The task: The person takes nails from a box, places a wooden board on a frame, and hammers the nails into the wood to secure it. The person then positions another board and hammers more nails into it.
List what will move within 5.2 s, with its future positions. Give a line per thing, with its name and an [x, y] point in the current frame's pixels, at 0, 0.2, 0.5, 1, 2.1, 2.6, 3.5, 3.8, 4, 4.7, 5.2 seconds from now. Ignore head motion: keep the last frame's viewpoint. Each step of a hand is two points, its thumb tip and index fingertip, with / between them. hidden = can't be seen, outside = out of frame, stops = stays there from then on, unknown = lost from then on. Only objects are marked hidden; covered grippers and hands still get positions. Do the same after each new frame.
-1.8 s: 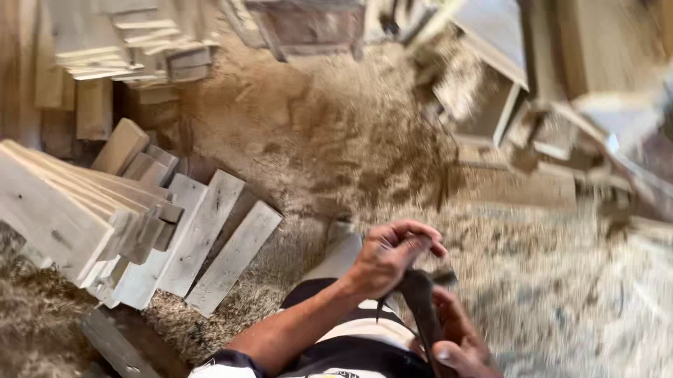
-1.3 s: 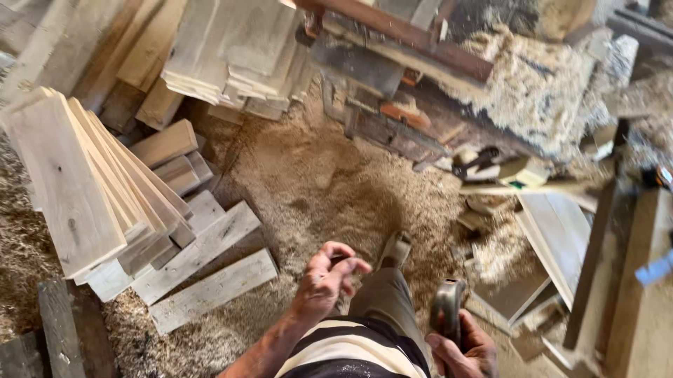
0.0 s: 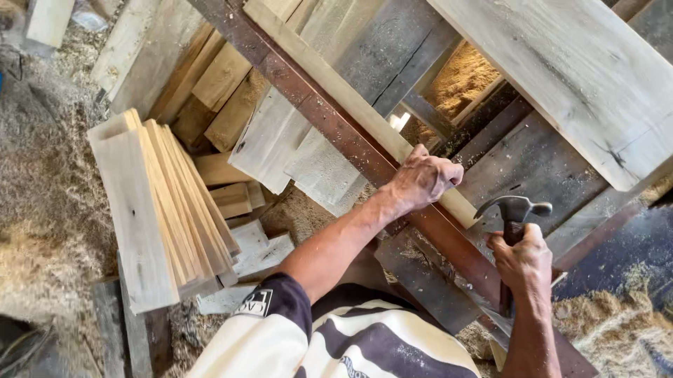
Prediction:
claw hammer: [512, 239] [502, 227] [489, 187] [539, 232] [528, 254] [493, 217] [478, 184] [473, 186] [473, 178] [494, 186] [615, 265]
thin notched wooden strip: [357, 110] [370, 108] [366, 82] [362, 79] [363, 90] [368, 86] [355, 77] [358, 85] [360, 86] [376, 107] [388, 118]
left hand: [451, 173]/[453, 183] [441, 166]/[439, 178] [431, 145]/[429, 148] [440, 156]/[438, 155] [472, 190]/[465, 201] [477, 179]/[462, 196] [398, 146]/[408, 122] [398, 149]/[406, 126] [391, 149]/[398, 130] [437, 185]/[445, 179] [434, 179]/[448, 180]
right hand: [491, 234]/[514, 239] [485, 223]/[503, 221] [473, 187]/[483, 183] [527, 229]/[530, 226] [515, 272]/[513, 278] [494, 236]/[503, 248] [465, 203]/[485, 194] [461, 201]/[481, 199] [460, 197]/[482, 194] [477, 202]/[497, 206] [592, 283]/[592, 287]

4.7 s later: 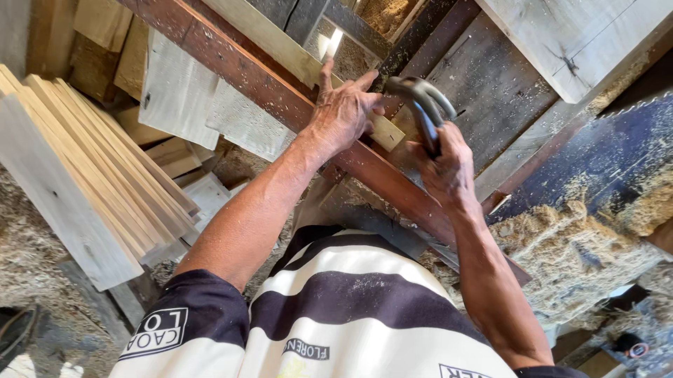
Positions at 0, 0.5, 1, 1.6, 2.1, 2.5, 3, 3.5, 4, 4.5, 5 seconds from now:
claw hammer: [425, 121] [549, 187] [467, 187] [479, 189] [473, 175] [472, 165] [462, 184] [463, 186] [451, 165] [466, 169] [463, 200]
thin notched wooden strip: [276, 40] [293, 53] [289, 59] [246, 20] [241, 23] [257, 36] [266, 41] [245, 22] [260, 36] [261, 33] [280, 50]
left hand: [369, 126]/[376, 117] [364, 119]/[379, 119] [365, 123]/[381, 116] [321, 81]/[336, 78] [328, 91]/[340, 85] [353, 117]/[356, 119] [357, 117]/[371, 113] [269, 47]/[283, 41] [268, 52]/[285, 42] [266, 53]/[284, 39] [358, 108]/[357, 120]
right hand: [409, 142]/[430, 144] [527, 209]/[529, 210] [463, 204]/[468, 187] [471, 208]/[476, 191] [466, 190]/[482, 186] [466, 184]/[483, 180] [458, 197]/[466, 187] [466, 201]/[470, 197] [446, 184]/[452, 171] [456, 191]/[463, 180] [467, 199]/[466, 191]

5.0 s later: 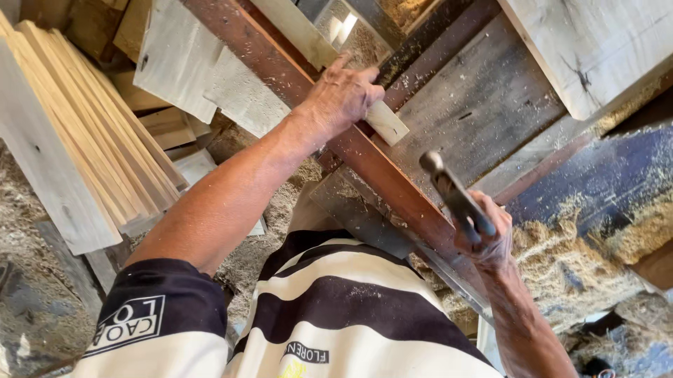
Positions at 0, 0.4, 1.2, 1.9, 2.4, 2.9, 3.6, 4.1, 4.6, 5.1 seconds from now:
claw hammer: [459, 202] [470, 193] [465, 215] [470, 189] [422, 158] [471, 177] [456, 154] outside outside outside
thin notched wooden strip: [289, 21] [301, 19] [301, 10] [310, 13] [306, 13] outside stops
left hand: [363, 94]/[361, 107] [366, 96]/[369, 109] [359, 92]/[364, 106] [356, 89]/[365, 100] [359, 89]/[365, 108] [363, 86]/[364, 84] outside outside outside outside
right hand: [463, 201]/[463, 193] [460, 186]/[454, 166] [453, 197]/[457, 194] [456, 188]/[449, 178] [423, 177]/[444, 179] [468, 195]/[484, 201] [434, 178]/[442, 180] [268, 54]/[275, 36] outside outside

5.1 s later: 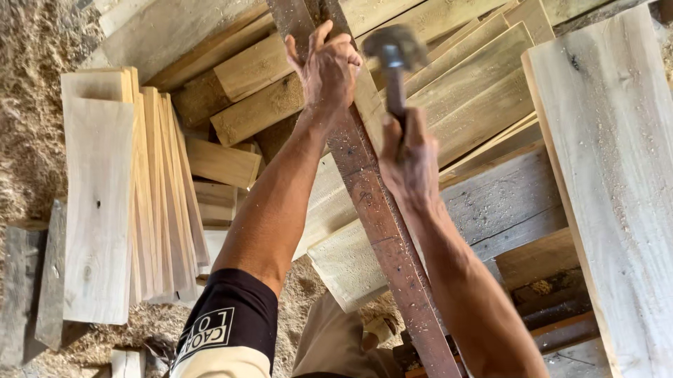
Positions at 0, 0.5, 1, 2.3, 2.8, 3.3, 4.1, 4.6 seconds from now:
claw hammer: [395, 84] [434, 136] [422, 129] [398, 87] [435, 94] [449, 90] [408, 73] [492, 250]
left hand: [348, 62]/[355, 69] [340, 57]/[356, 56] [350, 50]/[357, 32] [369, 89]/[318, 92] [328, 97]/[339, 92] [340, 100]/[351, 88] [351, 91]/[348, 84] [328, 128]/[336, 134]
right hand: [391, 118]/[392, 129] [418, 165]/[423, 165] [405, 166]/[415, 163] [396, 115]/[407, 117] [429, 135]/[435, 144] [390, 98]/[401, 97] [407, 111]/[420, 112] [486, 284]/[485, 300]

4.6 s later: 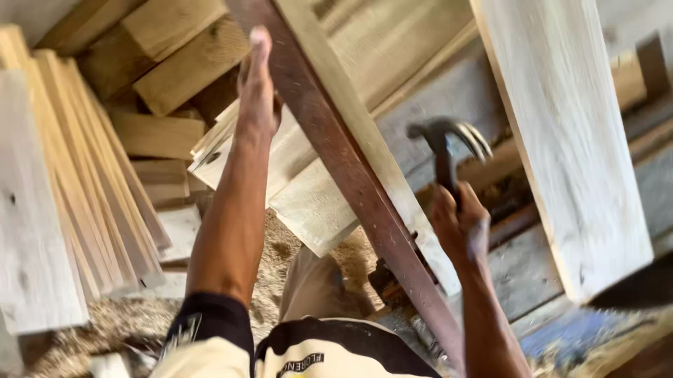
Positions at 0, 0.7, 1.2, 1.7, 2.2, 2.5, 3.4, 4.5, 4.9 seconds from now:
claw hammer: [444, 163] outside outside [495, 350] [508, 354] outside outside stops
thin notched wooden strip: [363, 126] [363, 126] [363, 126] [363, 126] [363, 126] [363, 126] [462, 152] [332, 81] [332, 81]
wide pale wooden board: [563, 110] [563, 110] [563, 110] [563, 110] [563, 110] [563, 110] hidden [545, 180] [511, 262]
sliding saw frame with red-brown wooden rail: [352, 178] [352, 178] [352, 178] [352, 178] [352, 178] [352, 178] [447, 186] [368, 244] [368, 244]
left hand: [263, 53]/[276, 66] [450, 287]/[450, 274] [447, 284]/[445, 271] [436, 252]/[433, 235] [473, 350]/[459, 311] outside/[473, 361] [494, 270]/[483, 259] [562, 139]/[528, 132] [489, 249]/[456, 236]
right hand: [440, 196]/[440, 212] outside outside [492, 360]/[502, 358] [505, 370]/[515, 371] outside outside [601, 300]/[569, 300] outside/[551, 373]

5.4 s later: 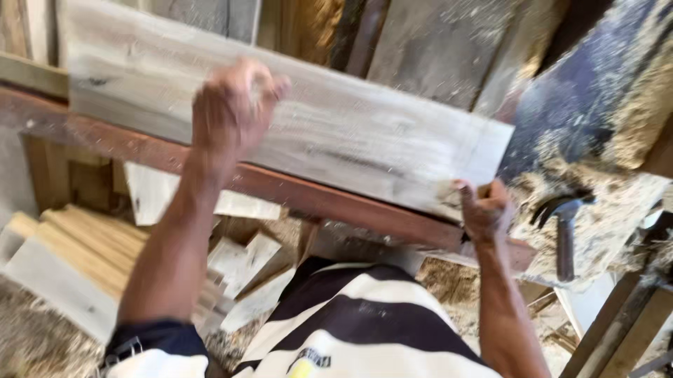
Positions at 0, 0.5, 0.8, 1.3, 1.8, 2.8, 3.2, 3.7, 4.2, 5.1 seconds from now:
claw hammer: [566, 231] [566, 231] [566, 231] [566, 231] [509, 128] [571, 218] [580, 234] stops
thin notched wooden strip: [32, 76] [32, 76] [32, 76] [32, 76] [32, 76] [109, 150] [159, 199] [161, 188] [143, 145] [144, 163]
wide pale wooden board: [284, 121] [352, 117] [383, 127] [386, 123] [338, 114] [336, 158] [405, 247] [402, 206] [389, 151] [422, 211]
sliding saw frame with red-brown wooden rail: [221, 173] [221, 173] [221, 173] [221, 173] [221, 173] [221, 173] [254, 176] [264, 149] [252, 123] [256, 137]
left hand: [283, 87]/[261, 90] [299, 48]/[255, 69] [315, 57]/[289, 66] [371, 68]/[368, 69] [367, 75]/[363, 74] [276, 61]/[270, 38] [416, 258]/[423, 189] [425, 226]/[448, 157] [429, 220]/[453, 152] [423, 227]/[462, 157]
right hand: [459, 183]/[480, 199] [486, 194]/[483, 207] [495, 196]/[492, 210] [546, 210]/[570, 215] [511, 145]/[508, 127] [582, 218]/[583, 221] [540, 238]/[539, 230] [555, 178]/[543, 196] [524, 128]/[519, 151] [588, 226]/[573, 208]

